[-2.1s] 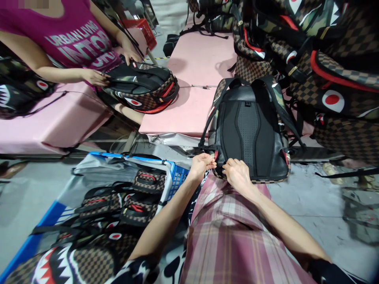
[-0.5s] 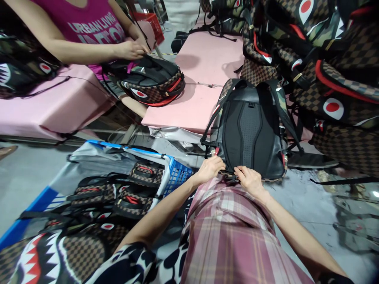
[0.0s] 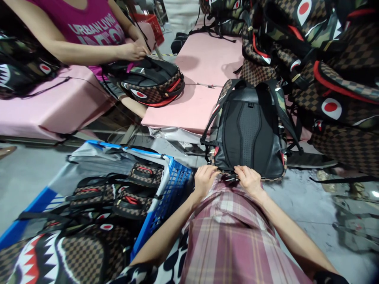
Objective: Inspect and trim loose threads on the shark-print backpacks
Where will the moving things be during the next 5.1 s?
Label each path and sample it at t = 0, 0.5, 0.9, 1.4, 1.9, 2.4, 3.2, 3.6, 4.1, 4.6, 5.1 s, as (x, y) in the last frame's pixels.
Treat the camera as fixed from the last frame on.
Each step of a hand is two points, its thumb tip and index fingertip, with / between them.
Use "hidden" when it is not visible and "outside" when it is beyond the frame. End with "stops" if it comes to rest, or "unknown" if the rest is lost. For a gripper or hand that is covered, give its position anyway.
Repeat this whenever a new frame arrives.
small black thread snips: (232, 178) (233, 179) (237, 178) (224, 173) (234, 178) (228, 175) (238, 177) (237, 177) (228, 175) (251, 179) (278, 183)
left hand: (219, 174)/(218, 172) (224, 179)/(226, 178) (218, 176)/(221, 176) (217, 175)/(221, 174) (219, 168)/(222, 170) (219, 166)/(221, 169) (204, 170)/(204, 175) (213, 165)/(214, 165) (226, 149)/(224, 155) (220, 152)/(217, 153) (236, 163)/(234, 161)
right hand: (239, 173)/(235, 169) (239, 173)/(235, 170) (240, 179)/(236, 168) (229, 170)/(224, 168) (235, 181)/(237, 176) (232, 176)/(232, 174) (235, 179)/(235, 175) (234, 179)/(234, 173) (230, 177)/(230, 172) (267, 185)/(262, 179) (281, 187)/(280, 182)

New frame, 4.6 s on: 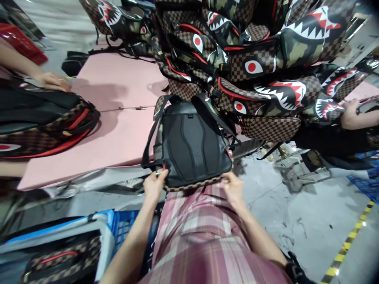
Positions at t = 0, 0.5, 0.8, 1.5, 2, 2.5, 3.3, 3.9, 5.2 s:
small black thread snips: (209, 181) (230, 173) (226, 175) (223, 173) (224, 172) (244, 160) (235, 147) (235, 149) (233, 150)
left hand: (170, 171)/(168, 173) (188, 174)/(187, 173) (211, 180)/(211, 176) (210, 178)/(210, 176) (210, 178)/(211, 175) (221, 159)/(220, 159) (214, 176)/(219, 166) (167, 160)/(162, 152) (173, 158)/(174, 158)
right hand: (222, 179)/(218, 177) (232, 175)/(231, 171) (226, 175)/(226, 175) (226, 174)/(225, 175) (226, 173)/(225, 173) (243, 160)/(242, 160) (229, 147)/(231, 151) (231, 147)/(233, 154) (227, 147)/(232, 155)

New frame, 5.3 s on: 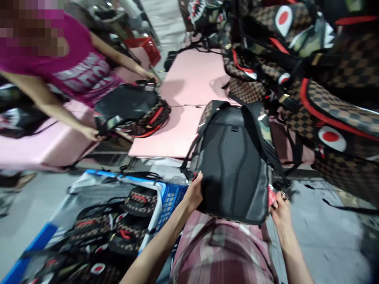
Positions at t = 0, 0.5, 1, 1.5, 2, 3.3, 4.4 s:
shark-print backpack with black padded back: (233, 162) (232, 168) (223, 169) (226, 169) (231, 176) (233, 171) (232, 177)
small black thread snips: (284, 196) (288, 196) (230, 137) (239, 145) hidden hidden hidden
left hand: (204, 174)/(209, 170) (213, 207)/(214, 185) (216, 140)/(222, 138) (234, 129)/(225, 133) unknown
right hand: (276, 191)/(280, 202) (277, 194)/(285, 203) (232, 137)/(229, 138) (236, 142)/(242, 143) (243, 161)/(244, 162) (244, 139)/(245, 141) (244, 164)/(242, 163)

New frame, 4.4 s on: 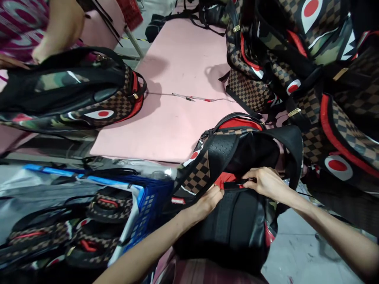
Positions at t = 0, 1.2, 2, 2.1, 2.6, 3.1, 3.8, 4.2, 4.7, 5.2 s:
shark-print backpack with black padded back: (230, 197) (224, 192) (225, 194) (224, 194) (227, 198) stops
left hand: (218, 196)/(223, 194) (215, 186)/(220, 186) (219, 184)/(218, 187) (219, 179)/(220, 181) (222, 172)/(218, 175) (224, 161)/(223, 168) (224, 161)/(223, 164) (228, 170)/(227, 172) (223, 163)/(222, 166) (225, 156)/(225, 162)
right hand: (244, 184)/(240, 180) (228, 169)/(227, 170) (232, 171)/(233, 171) (234, 170)/(235, 168) (239, 164)/(240, 166) (241, 163)/(242, 164) (240, 166)/(241, 164) (240, 165)/(241, 165) (237, 168)/(237, 167) (236, 160)/(237, 161)

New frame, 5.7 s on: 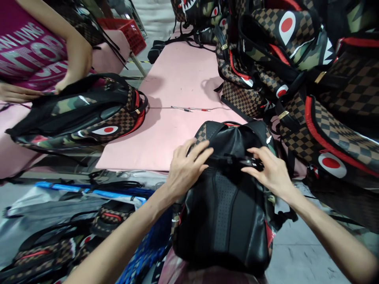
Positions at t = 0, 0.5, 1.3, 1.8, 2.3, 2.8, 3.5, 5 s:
shark-print backpack with black padded back: (225, 199) (226, 189) (223, 182) (222, 183) (220, 184) (219, 185) (228, 172) (213, 178)
small black thread snips: (251, 163) (266, 160) (268, 129) (225, 147) (213, 144) (230, 145) (280, 133) (276, 172)
left hand: (204, 165)/(210, 153) (198, 121)/(204, 112) (203, 147)/(206, 143) (203, 144)/(204, 147) (202, 144)/(203, 147) (192, 135)/(195, 143) (208, 115)/(208, 106) (234, 109)/(222, 115)
right hand: (247, 165)/(249, 152) (259, 151)/(270, 137) (262, 132)/(264, 125) (224, 149)/(225, 137) (212, 145)/(213, 143) (226, 150)/(231, 139) (271, 130)/(269, 125) (263, 175)/(260, 178)

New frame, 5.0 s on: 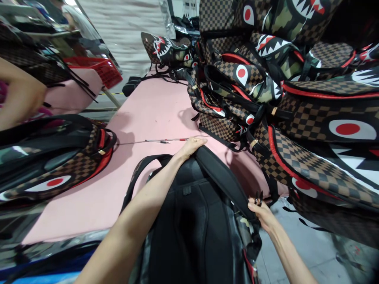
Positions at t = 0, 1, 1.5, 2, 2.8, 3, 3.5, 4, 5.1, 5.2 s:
shark-print backpack with black padded back: (192, 225) (194, 238) (196, 237) (196, 234) (196, 233) (196, 234) (190, 234) (184, 218) (181, 218) (184, 217)
small black thread snips: (259, 199) (241, 176) (238, 175) (244, 180) (242, 174) (242, 175) (247, 201) (235, 207) (205, 168) (197, 163)
left hand: (208, 141)/(197, 148) (214, 157)/(215, 157) (231, 183)/(228, 183) (230, 177)/(229, 180) (230, 176)/(229, 180) (230, 176)/(228, 179) (180, 158)/(190, 152) (137, 158)/(151, 167) (155, 171)/(154, 164) (158, 162)/(161, 158)
right hand: (247, 205)/(245, 208) (232, 184)/(238, 187) (230, 186)/(236, 188) (232, 184)/(233, 185) (231, 181)/(237, 185) (232, 182)/(237, 186) (236, 206)/(236, 202) (225, 215)/(226, 207) (197, 169)/(199, 163) (195, 166)/(197, 161)

